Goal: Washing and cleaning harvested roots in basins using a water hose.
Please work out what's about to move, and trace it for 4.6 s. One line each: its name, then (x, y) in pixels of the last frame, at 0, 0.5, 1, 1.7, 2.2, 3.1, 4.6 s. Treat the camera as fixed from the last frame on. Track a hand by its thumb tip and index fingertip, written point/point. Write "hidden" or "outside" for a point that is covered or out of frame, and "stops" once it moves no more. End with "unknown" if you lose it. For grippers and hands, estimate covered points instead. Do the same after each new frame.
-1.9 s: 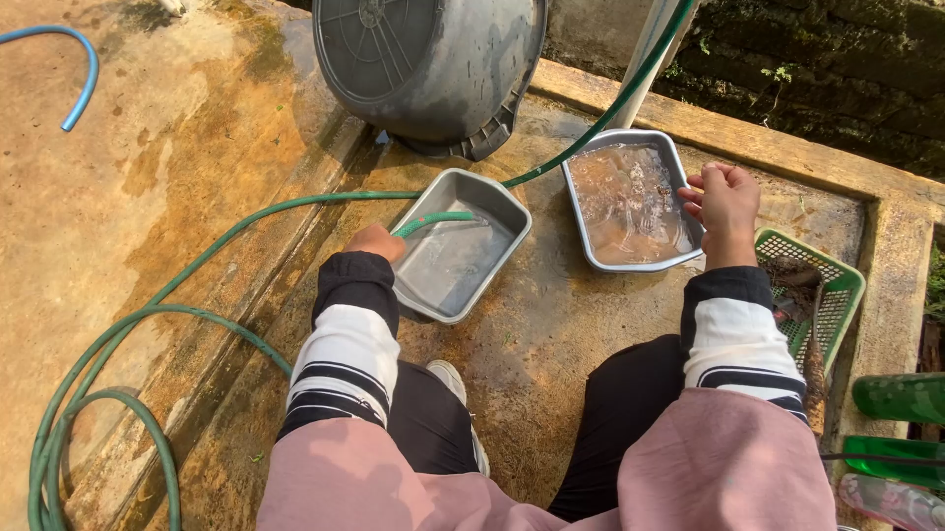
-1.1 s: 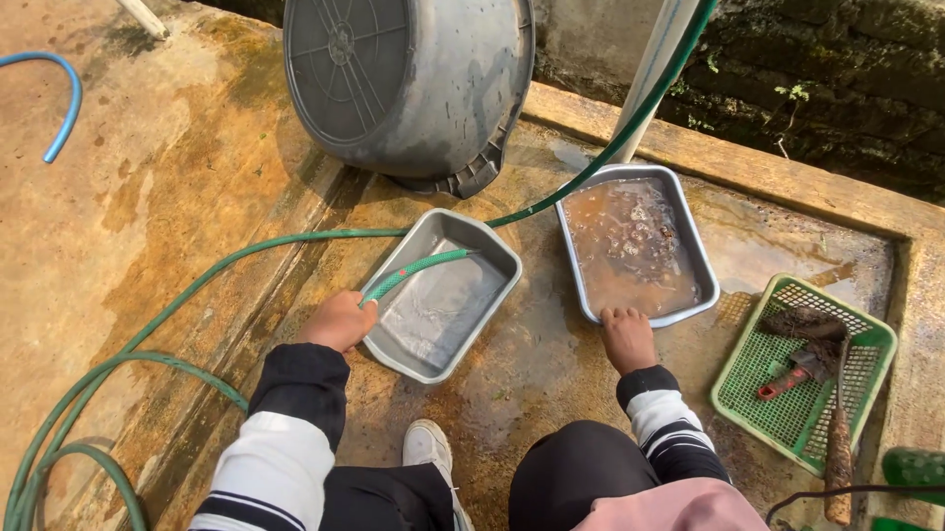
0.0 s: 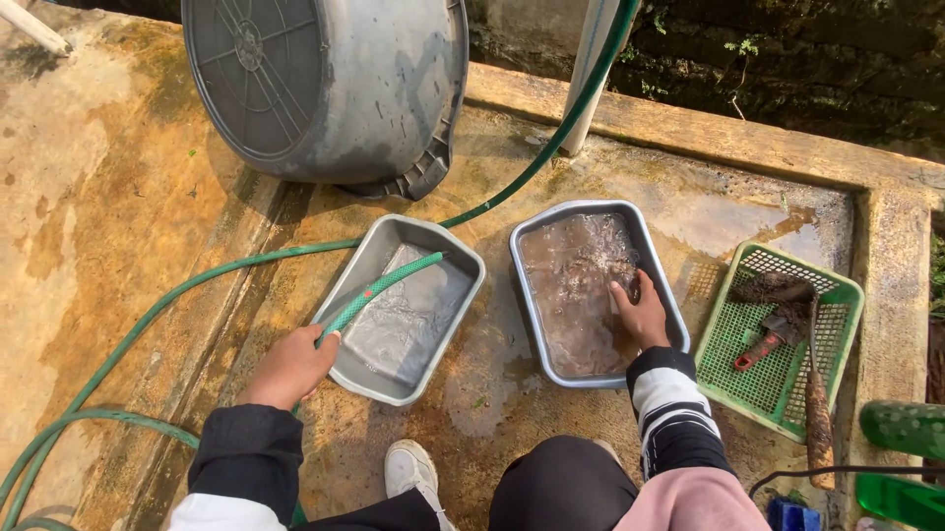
green garden hose: (363, 298) (378, 298) (382, 293) (371, 298) (359, 313) (363, 312) (372, 308)
left hand: (334, 336)/(327, 336) (348, 334)/(339, 344) (353, 332)/(348, 348) (339, 337)/(322, 334) (328, 353)/(321, 367) (334, 350)/(328, 369) (341, 344)/(335, 360)
right hand: (607, 285)/(637, 270) (549, 351)/(551, 290) (583, 333)/(583, 308) (539, 283)/(555, 257) (566, 319)/(579, 296) (558, 296)/(541, 271) (555, 273)/(560, 269)

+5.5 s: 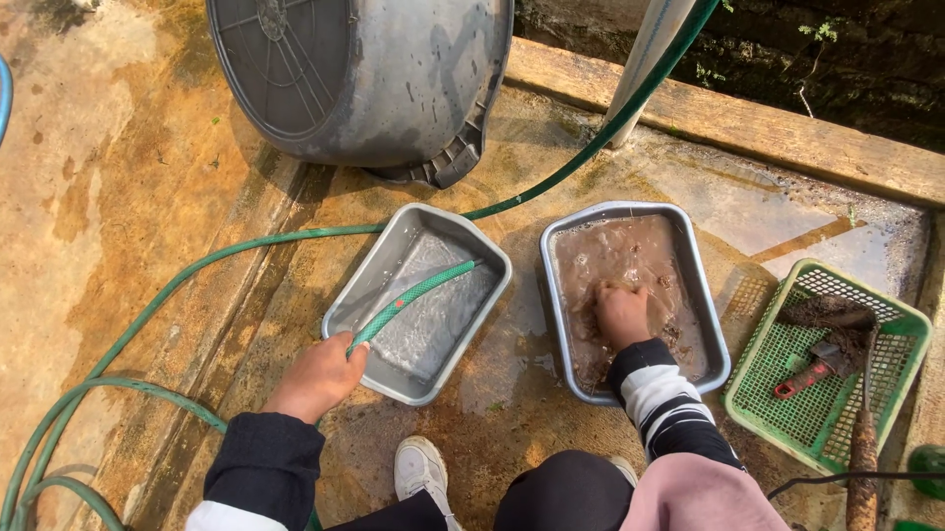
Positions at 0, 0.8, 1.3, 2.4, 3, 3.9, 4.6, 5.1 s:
right hand: (605, 302)/(602, 298) (592, 282)/(604, 275) (611, 274)/(653, 262) (611, 310)/(618, 287) (663, 298)/(679, 314) (586, 325)/(616, 317) (587, 363)/(619, 318) (612, 329)/(626, 295)

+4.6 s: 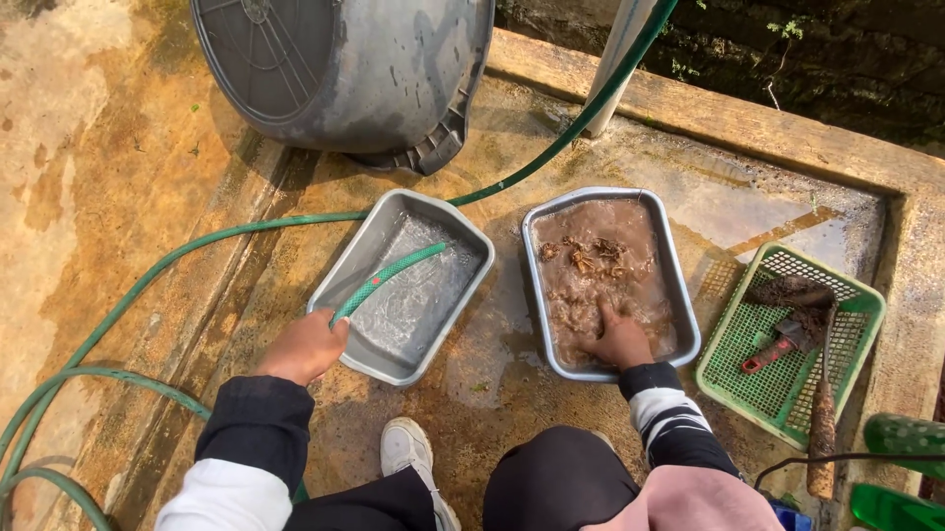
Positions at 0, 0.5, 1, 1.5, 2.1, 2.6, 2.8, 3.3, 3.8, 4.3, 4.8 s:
green garden hose: (374, 282) (372, 282) (367, 284) (355, 297) (343, 292) (339, 300) (334, 300) (335, 301) (334, 300) (330, 302) (322, 302)
clump of brown roots: hidden hidden hidden hidden (610, 301) (557, 271) (466, 268) (432, 250) (432, 250) (432, 250) hidden
clump of brown roots: hidden hidden hidden hidden hidden hidden hidden hidden hidden (603, 283) (496, 266)
left hand: (341, 322)/(332, 322) (342, 323)/(331, 325) (334, 328)/(327, 331) (325, 341)/(321, 353) (313, 337)/(310, 357) (310, 345)/(306, 365) (306, 346)/(306, 355) (307, 348)/(301, 371) (305, 346)/(297, 358) (302, 346)/(297, 357) (296, 349)/(294, 367)
right hand: (569, 347)/(599, 304) (593, 314)/(606, 281) (570, 321)/(599, 273) (588, 337)/(616, 275) (621, 318)/(624, 276) (566, 256)/(569, 237) (471, 251)/(470, 233) (557, 259)/(567, 230) (579, 340)/(577, 284) (599, 318)/(595, 286) (496, 255)/(495, 249)

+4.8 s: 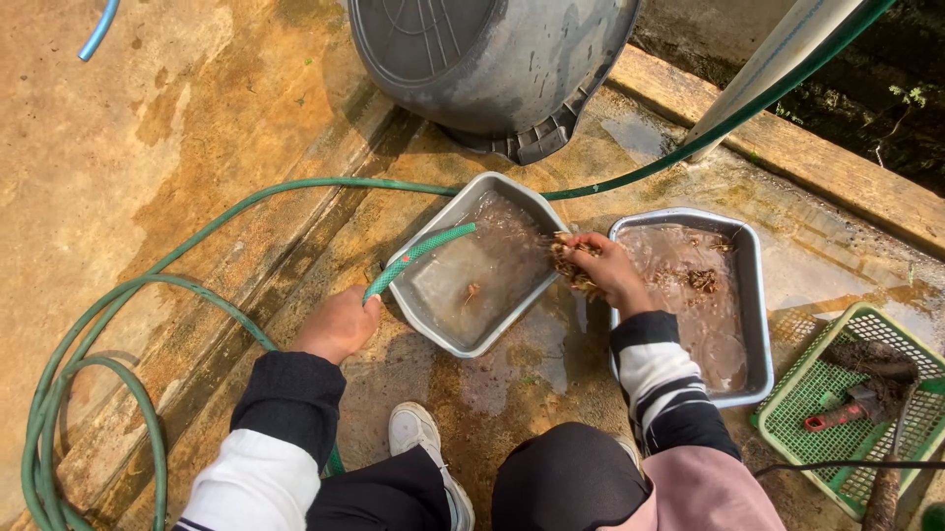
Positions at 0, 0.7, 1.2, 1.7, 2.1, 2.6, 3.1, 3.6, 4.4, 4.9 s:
green garden hose: (405, 260) (404, 261) (399, 258) (375, 258) (364, 251) (349, 252) (365, 252) stops
clump of brown roots: (574, 263) (504, 265) hidden hidden hidden hidden hidden hidden hidden hidden
clump of brown roots: hidden hidden hidden (693, 335) (676, 299) (493, 255) hidden hidden hidden hidden
left hand: (374, 297)/(365, 314) (373, 297)/(364, 318) (367, 296)/(354, 314) (346, 296)/(336, 316) (330, 295)/(326, 313) (320, 292)/(311, 308) (338, 291)/(325, 308) (340, 289)/(329, 311) stops
right hand: (569, 254)/(567, 248) (641, 334)/(664, 300) (646, 376)/(649, 330) (679, 346)/(691, 320) (672, 294)/(684, 281) (656, 249)/(674, 238) (623, 324)/(629, 299) (623, 330)/(643, 295) (624, 349)/(658, 307) (654, 327)/(674, 302)

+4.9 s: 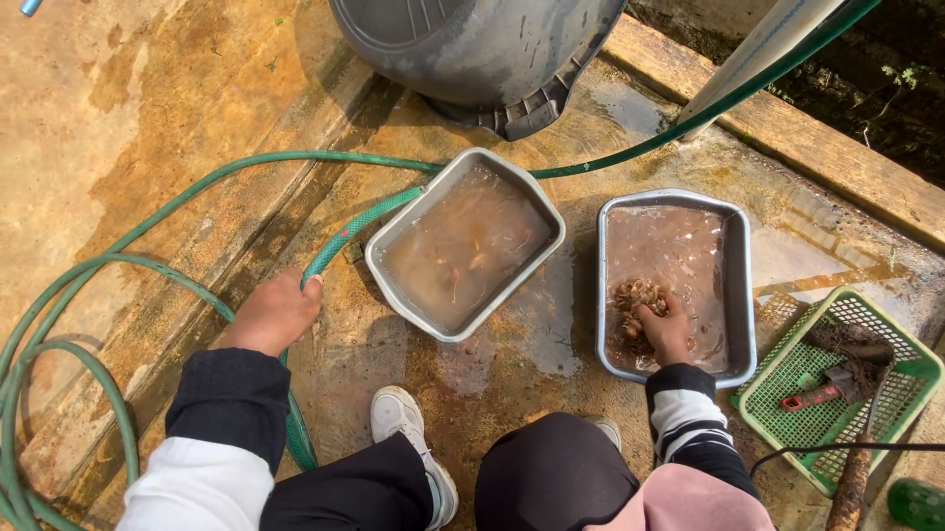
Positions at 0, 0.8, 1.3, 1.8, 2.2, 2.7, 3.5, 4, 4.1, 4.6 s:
green garden hose: (344, 235) (343, 237) (346, 234) (356, 232) (358, 235) (347, 236) (372, 244) stops
clump of brown roots: (638, 307) (469, 235) (469, 235) hidden hidden hidden hidden hidden hidden hidden
clump of brown roots: hidden hidden hidden hidden (647, 314) (465, 222) hidden hidden hidden hidden
left hand: (314, 277)/(302, 300) (314, 278)/(304, 301) (316, 277)/(306, 300) (325, 274)/(314, 298) (326, 278)/(315, 299) (318, 277)/(308, 301) (335, 286)/(328, 307) (336, 287)/(329, 313) (338, 285)/(330, 310) (336, 288)/(328, 304)
right hand: (637, 310)/(657, 284) (571, 219)/(576, 215) (609, 333)/(625, 304) (607, 346)/(618, 319) (649, 315)/(663, 295) (556, 237)/(569, 202) (602, 340)/(615, 327) (611, 351)/(631, 342) (613, 345)/(634, 350) (691, 289)/(693, 283)

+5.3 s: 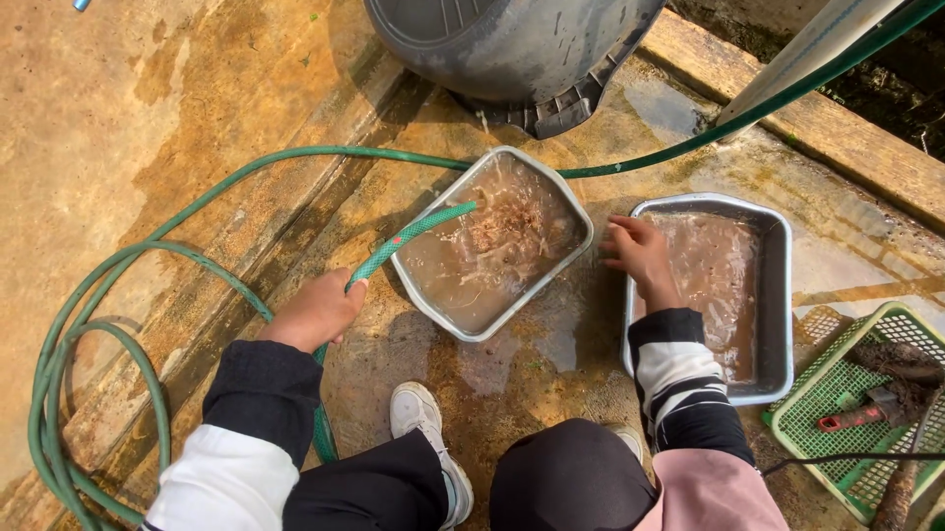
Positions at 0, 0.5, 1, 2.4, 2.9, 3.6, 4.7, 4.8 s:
green garden hose: (396, 240) (406, 247) (409, 245) (407, 244) (410, 240) stops
left hand: (364, 281)/(354, 303) (373, 287)/(363, 309) (375, 286)/(364, 307) (377, 286)/(364, 308) stops
right hand: (611, 228)/(612, 218) (649, 337)/(679, 332) (634, 334)/(651, 308) (684, 249)/(713, 229) (663, 338)/(671, 295) (672, 292)/(697, 284) (686, 294)/(710, 288) (652, 316)/(680, 288)

